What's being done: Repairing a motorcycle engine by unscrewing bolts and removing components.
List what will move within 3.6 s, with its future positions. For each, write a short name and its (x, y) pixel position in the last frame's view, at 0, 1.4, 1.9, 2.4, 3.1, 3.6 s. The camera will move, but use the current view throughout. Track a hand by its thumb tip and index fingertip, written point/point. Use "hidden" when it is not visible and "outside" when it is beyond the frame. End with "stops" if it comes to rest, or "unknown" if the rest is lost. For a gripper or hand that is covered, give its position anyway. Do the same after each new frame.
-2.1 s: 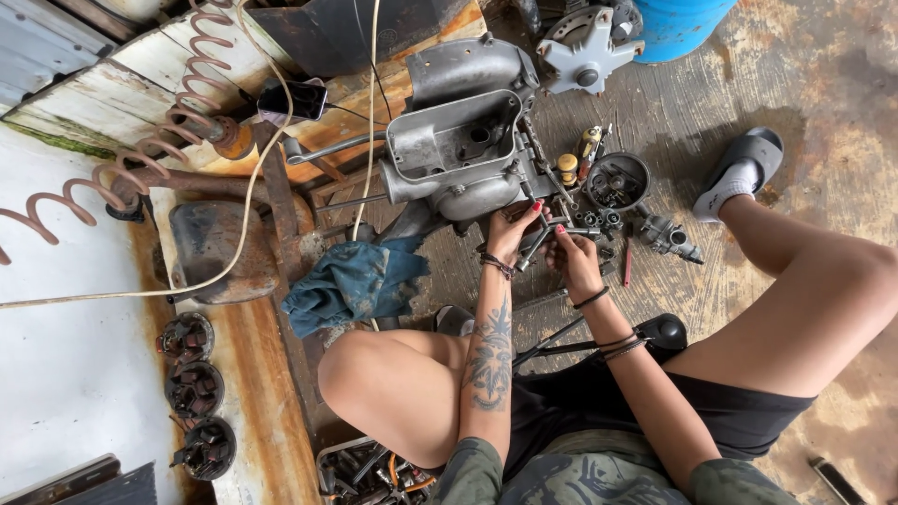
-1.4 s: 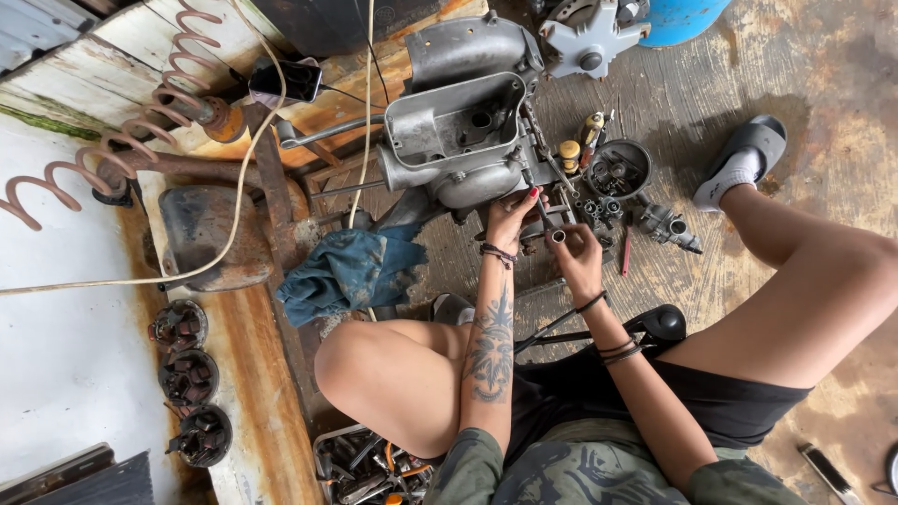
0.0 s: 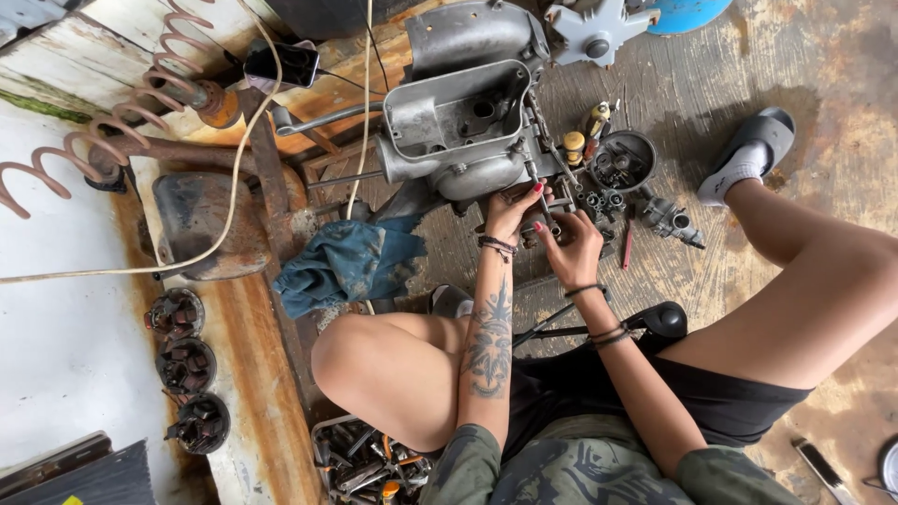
Y-shaped socket wrench: (550, 224) (550, 209) (547, 213) (548, 217) (537, 209) (541, 213)
left hand: (549, 184)/(545, 178) (553, 183)/(545, 180) (548, 187)/(545, 180) (548, 186)/(544, 178) (539, 181)/(527, 179) (564, 234)/(543, 205)
right hand: (532, 222)/(548, 216) (557, 209)/(550, 228) (558, 204)/(539, 217) (562, 216)/(539, 229) (527, 209)/(539, 207) (537, 192)/(535, 196)

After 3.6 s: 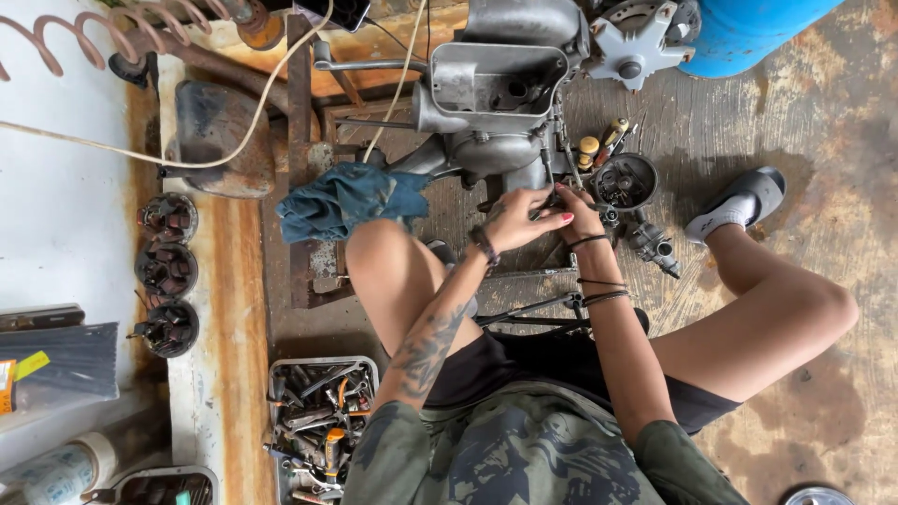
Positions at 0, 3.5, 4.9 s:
Y-shaped socket wrench: (551, 201) (617, 226) (595, 200)
left hand: (571, 219)/(557, 191) (311, 17)/(315, 42) (343, 18)/(293, 18)
right hand: (551, 183)/(548, 187) (643, 232)/(643, 238) (572, 202)/(573, 200)

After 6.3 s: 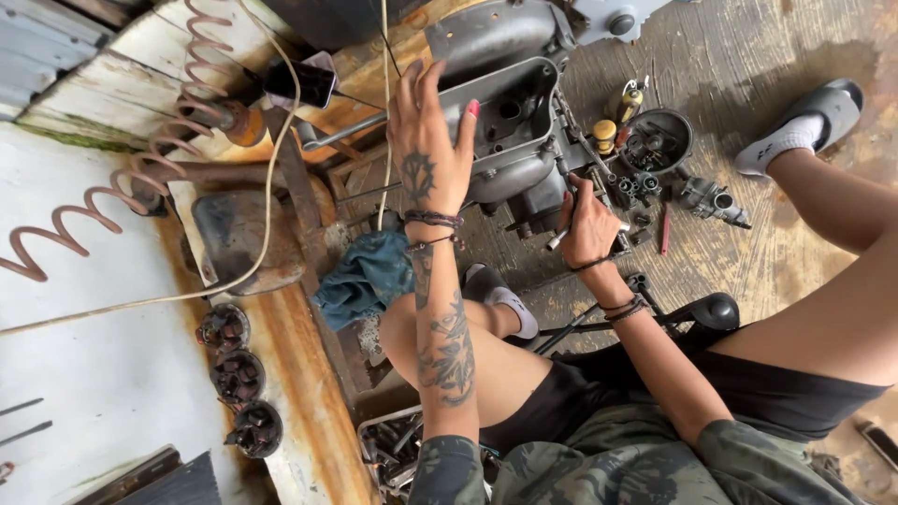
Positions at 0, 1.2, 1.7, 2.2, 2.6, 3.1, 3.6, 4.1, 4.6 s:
Y-shaped socket wrench: (575, 213) (581, 203) (587, 221) (581, 202) (588, 199) (838, 80) outside outside outside
left hand: (473, 100)/(446, 65) (476, 97)/(452, 82) (476, 96)/(453, 83) (473, 97)/(452, 84) (476, 95)/(454, 80) (477, 86)/(453, 73) (769, 209)/(772, 203) (614, 165)/(618, 164) (624, 174)/(628, 167)
right hand: (572, 191)/(574, 179) (570, 177)/(571, 184) (576, 193)/(578, 197) (572, 181)/(575, 178) (571, 190)/(574, 188) (810, 54)/(812, 48) outside outside outside

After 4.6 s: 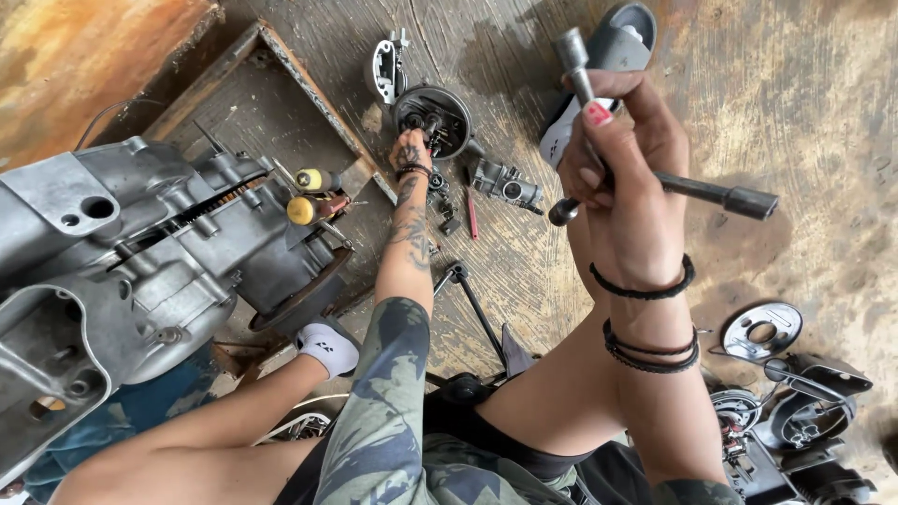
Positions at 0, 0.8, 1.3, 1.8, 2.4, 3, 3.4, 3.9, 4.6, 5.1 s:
Y-shaped socket wrench: (615, 163) (595, 162) (585, 163) (588, 161) (626, 158) (581, 149) (487, 198) (466, 301) (409, 327) (325, 359)
small metal bolt: hidden hidden hidden hidden (425, 109) (433, 277) (255, 343) (223, 321) (217, 301) hidden
left hand: (423, 150)/(426, 139) (412, 146)/(416, 139) (413, 148)/(416, 140) (423, 140)/(418, 146) (423, 121)/(424, 104) (429, 290)/(429, 272) (258, 353)/(258, 339) (221, 329)/(225, 312) (217, 305)/(212, 295) (236, 261)/(233, 258)
right hand: (590, 108)/(584, 99) (565, 112)/(566, 102) (555, 113)/(556, 106) (557, 109)/(560, 102) (601, 100)/(608, 97) (545, 97)/(561, 94) (444, 173)/(454, 163) (430, 275)/(434, 266) (380, 311)/(378, 299) (304, 356)/(294, 342)

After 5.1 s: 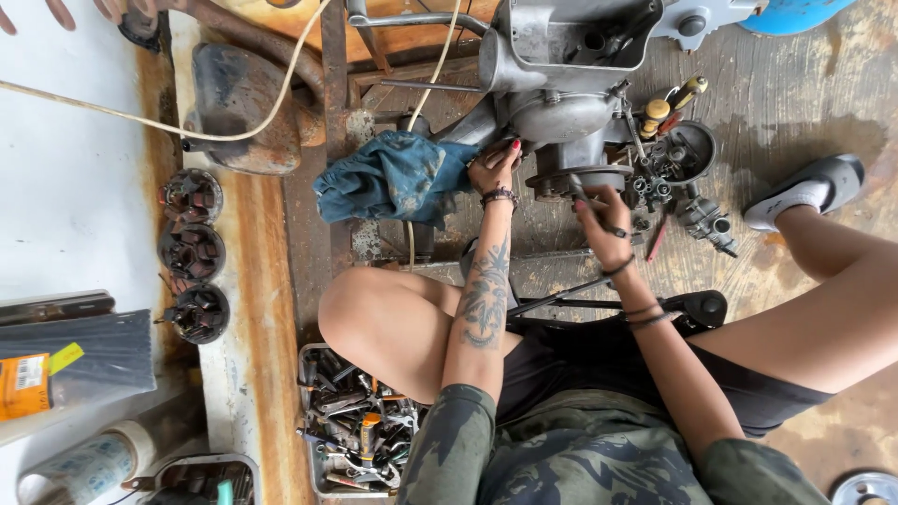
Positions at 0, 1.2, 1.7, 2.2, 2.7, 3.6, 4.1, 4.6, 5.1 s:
Y-shaped socket wrench: (595, 212) (528, 181) (524, 183) (526, 183) (525, 179) (532, 188) (530, 192) (522, 193) (520, 193)
left hand: (521, 139)/(509, 141) (520, 145)/(511, 145) (525, 139)/(514, 144) (522, 134)/(512, 145) (521, 137)/(515, 145) (528, 149)/(515, 153) (528, 147)/(519, 151) (530, 163)/(526, 163) (523, 159)/(516, 161)
right hand: (579, 201)/(582, 186) (521, 172)/(527, 159) (521, 173)/(530, 162) (520, 175)/(530, 163) (520, 175)/(528, 163) (530, 160)/(530, 161) (537, 184)/(533, 181) (530, 187)/(517, 193) (518, 186)/(506, 194)

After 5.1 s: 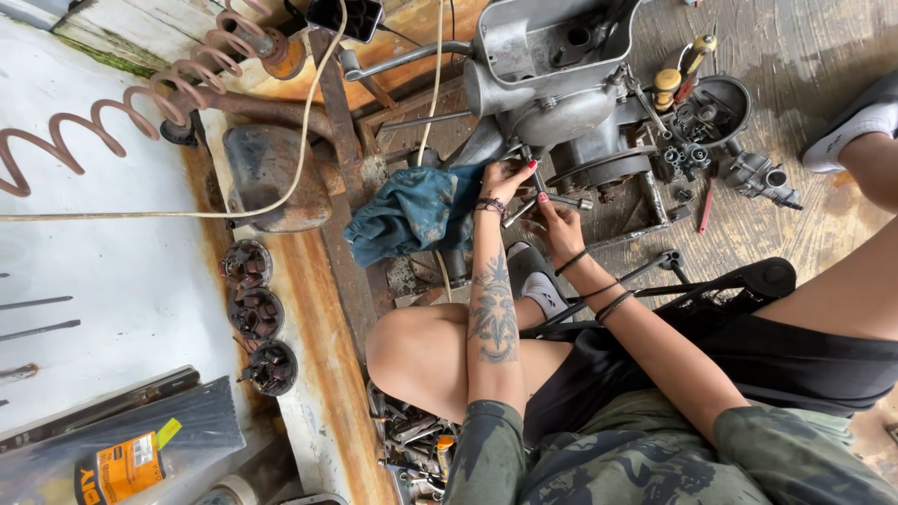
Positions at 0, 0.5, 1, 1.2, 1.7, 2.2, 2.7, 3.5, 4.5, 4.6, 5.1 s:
right hand: (536, 193)/(526, 203) (545, 206)/(542, 207) (546, 201)/(530, 207) (540, 205)/(533, 208) (553, 203)/(544, 206) (550, 199)/(533, 205) (544, 197)/(535, 200) (543, 195)/(529, 205) (546, 198)/(537, 206) (553, 195)/(544, 207) (537, 207)/(538, 198)

